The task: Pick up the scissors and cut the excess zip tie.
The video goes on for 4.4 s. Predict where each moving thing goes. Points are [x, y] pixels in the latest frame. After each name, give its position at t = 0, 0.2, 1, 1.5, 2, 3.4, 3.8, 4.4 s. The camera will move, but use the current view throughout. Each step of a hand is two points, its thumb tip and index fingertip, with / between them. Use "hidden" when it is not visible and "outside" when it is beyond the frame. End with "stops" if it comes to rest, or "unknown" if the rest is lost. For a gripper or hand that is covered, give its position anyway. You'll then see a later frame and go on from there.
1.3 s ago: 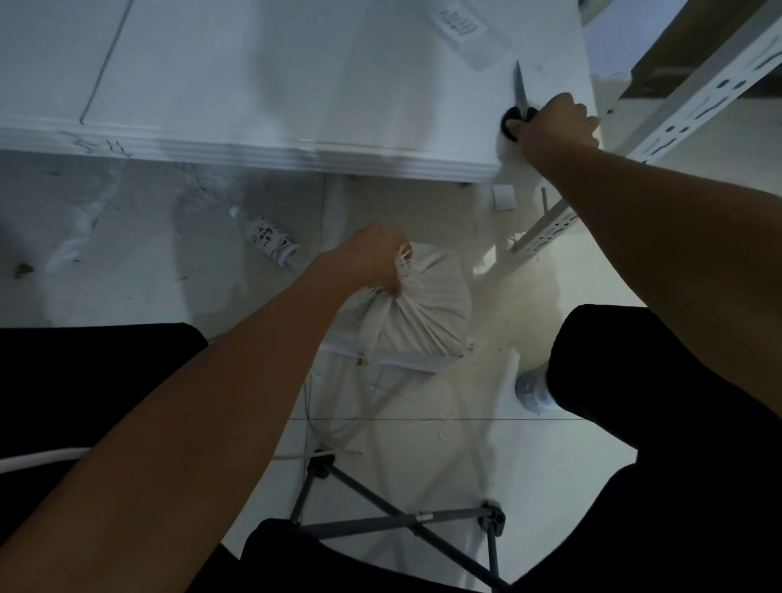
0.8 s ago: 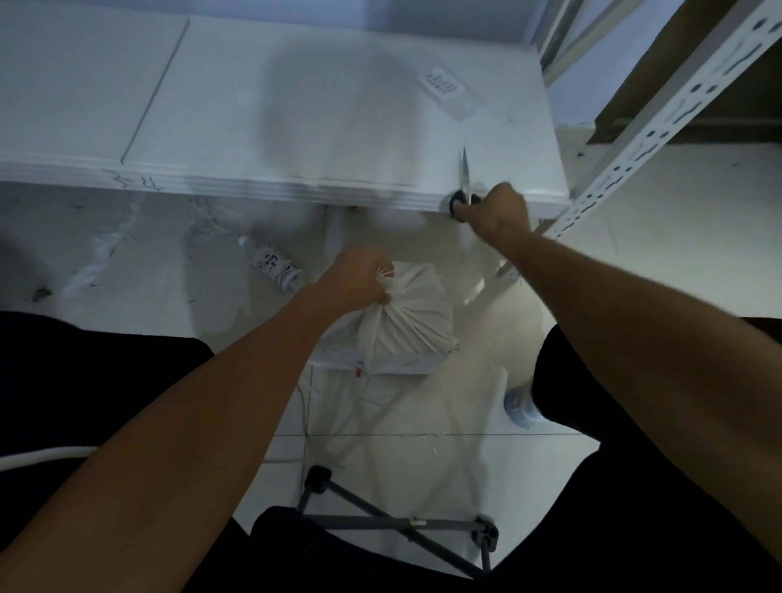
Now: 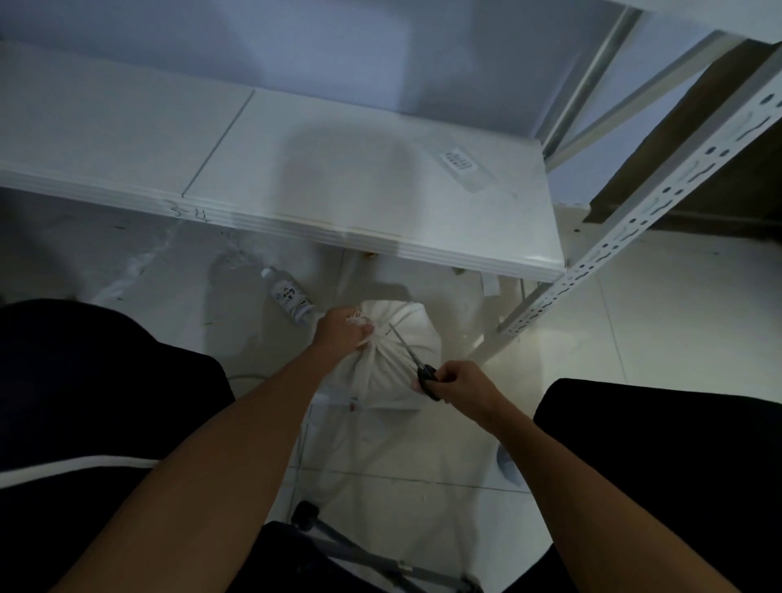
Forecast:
black-handled scissors: [420, 366] [426, 386] [411, 370] [408, 376] [402, 372] [426, 284] [432, 274] [463, 254]
white tied sack package: [386, 357] [386, 357] [383, 361] [384, 364] [384, 364] [399, 367] stops
left hand: [375, 328]/[368, 331] [370, 328]/[364, 332] [373, 331]/[376, 333] [371, 333]/[377, 337] [370, 335]/[374, 339] [435, 278]/[438, 277] [436, 262]/[442, 257] [471, 239]/[467, 231]
right hand: [412, 385]/[437, 390] [413, 402]/[440, 400] [402, 384]/[429, 383] [404, 386]/[427, 389] [397, 382]/[417, 384] [423, 308]/[433, 311] [446, 294]/[453, 283] [492, 270]/[495, 262]

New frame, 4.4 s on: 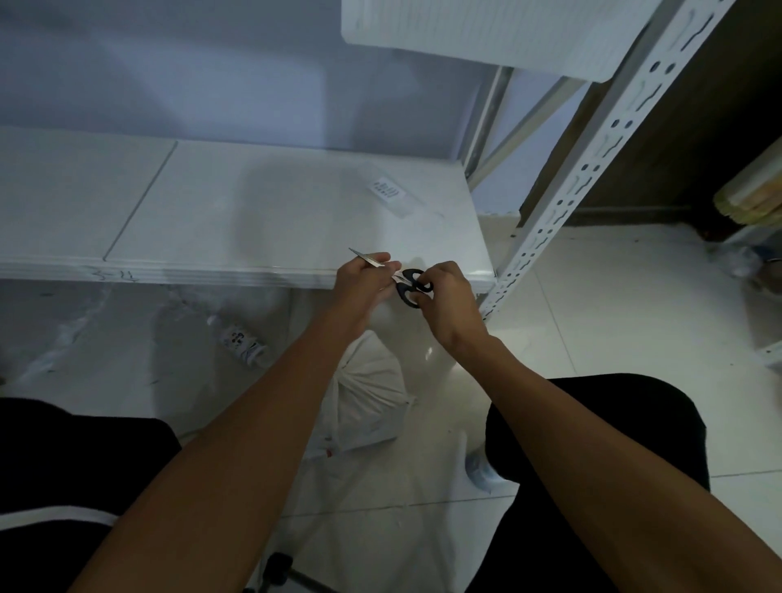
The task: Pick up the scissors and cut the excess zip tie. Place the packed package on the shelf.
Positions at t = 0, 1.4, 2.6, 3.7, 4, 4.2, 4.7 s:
black-handled scissors: [400, 279] [433, 258] [444, 256] stops
white tied sack package: [360, 397] [360, 397] [332, 395] [345, 316] [364, 254] [365, 208] [366, 177]
left hand: [395, 268]/[391, 260] [382, 261]/[384, 254] [289, 370]/[262, 372] [285, 236]/[286, 284] [277, 151]/[284, 197] [274, 111]/[284, 147] [255, 2]/[255, 75]
right hand: [420, 294]/[423, 286] [446, 263]/[448, 260] [358, 357]/[378, 350] [399, 242]/[403, 270] [462, 142]/[425, 189] [512, 106]/[459, 147] [496, 65]/[460, 99]

